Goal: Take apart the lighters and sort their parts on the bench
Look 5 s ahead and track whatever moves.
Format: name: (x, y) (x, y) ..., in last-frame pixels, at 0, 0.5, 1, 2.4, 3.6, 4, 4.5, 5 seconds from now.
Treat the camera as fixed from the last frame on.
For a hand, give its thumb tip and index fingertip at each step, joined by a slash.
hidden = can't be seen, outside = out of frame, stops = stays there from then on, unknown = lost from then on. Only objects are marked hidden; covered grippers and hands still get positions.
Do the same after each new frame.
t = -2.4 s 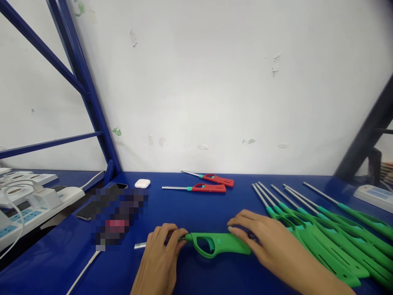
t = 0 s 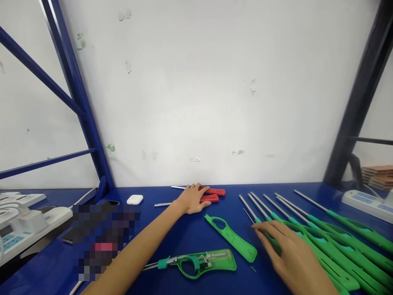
green lighter body: (204, 263) (204, 263) (204, 263) (206, 279) (214, 278) (218, 281) (216, 283) (208, 280)
red lighter: (198, 200) (180, 191) (161, 192) (157, 192) stops
red lighter: (208, 191) (190, 186) (170, 186) (164, 186) stops
teal trigger: (196, 263) (196, 263) (196, 263) (199, 277) (187, 242) stops
clear fuel tank: (217, 256) (217, 256) (217, 256) (217, 272) (220, 268) (221, 259) (219, 266) (217, 256)
metal nozzle with wires: (154, 265) (154, 265) (154, 265) (144, 270) (156, 268) (154, 269) (154, 269) (160, 269)
left hand: (207, 201)/(207, 191) (186, 196)/(186, 188) (165, 194)/(165, 187) (182, 262)/(189, 272) (201, 264)/(212, 270) (183, 264)/(212, 252) (193, 257)/(205, 265) (175, 266)/(183, 255)
right hand: (257, 232)/(251, 228) (254, 234)/(250, 229) (254, 233)/(249, 230) (221, 274)/(217, 269) (224, 269)/(218, 264) (230, 260)/(221, 256) (224, 267)/(217, 260) (221, 282)/(219, 267)

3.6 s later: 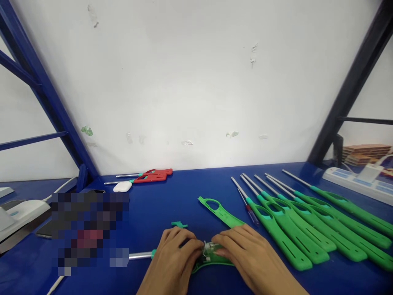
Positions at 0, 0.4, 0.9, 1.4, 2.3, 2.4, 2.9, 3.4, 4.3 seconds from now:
green lighter body: (208, 257) (211, 260) (209, 263) (202, 261) (202, 261) (202, 261) (202, 261) (202, 264) (195, 272)
green lighter cover: (222, 214) (222, 214) (222, 214) (222, 214) (222, 214) (221, 214) (216, 212) (202, 260) hidden
clear fuel tank: (213, 247) (214, 240) (212, 246) (210, 237) stops
metal nozzle with wires: (146, 256) (144, 258) (144, 258) (150, 257) (169, 189) (173, 192) (170, 197) stops
left hand: (194, 246)/(205, 250) (176, 248)/(205, 234) (186, 241)/(198, 246) (167, 251)/(175, 239) (180, 190)/(179, 184) (183, 194)/(182, 185) (167, 225)/(178, 203) (153, 257)/(179, 247) (157, 266)/(174, 255)
right hand: (218, 250)/(212, 245) (224, 240)/(215, 237) (218, 248)/(210, 242) (215, 262)/(212, 248) (232, 238)/(223, 232) (236, 225)/(228, 220) (235, 219)/(220, 210) (213, 272)/(206, 244) (202, 276)/(205, 256)

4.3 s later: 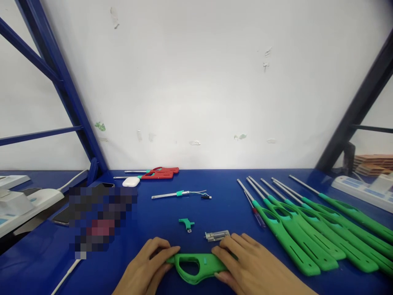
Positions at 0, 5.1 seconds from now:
green lighter body: (203, 267) (215, 179)
small screwdriver: (256, 214) (244, 230)
right hand: (210, 271)/(212, 253) (252, 215)/(240, 220)

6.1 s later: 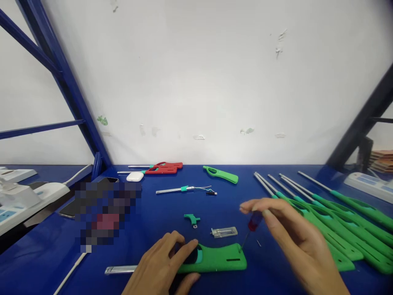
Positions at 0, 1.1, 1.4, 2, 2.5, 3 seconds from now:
small screwdriver: (252, 225) (252, 229) (251, 227) (274, 216) (259, 248) hidden
right hand: (262, 209)/(251, 211) (253, 221)/(247, 218) (250, 224)/(244, 214) (251, 220)/(244, 211) (244, 244)/(239, 255) (242, 234)/(240, 244)

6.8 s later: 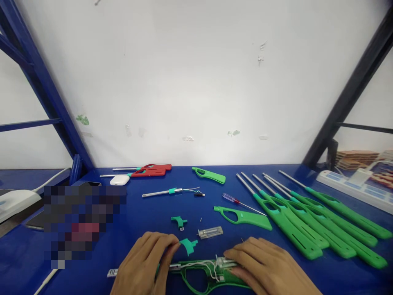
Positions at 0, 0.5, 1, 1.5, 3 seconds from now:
green lighter body: (212, 275) (224, 277) (220, 275) (221, 276) (226, 254)
teal trigger: (188, 245) hidden hidden hidden (183, 236)
clear fuel tank: (226, 263) (224, 256) (221, 254) (220, 256) (223, 222)
metal nozzle with wires: (157, 269) (153, 270) (152, 269) (152, 270) (154, 227)
left hand: (174, 245)/(179, 239) (201, 255)/(214, 260) (198, 260)/(210, 252) (196, 250)/(207, 259) (159, 229)/(174, 217)
right hand: (234, 269)/(226, 260) (236, 263)/(224, 253) (236, 262)/(224, 250) (233, 261)/(221, 250) (239, 264)/(230, 244)

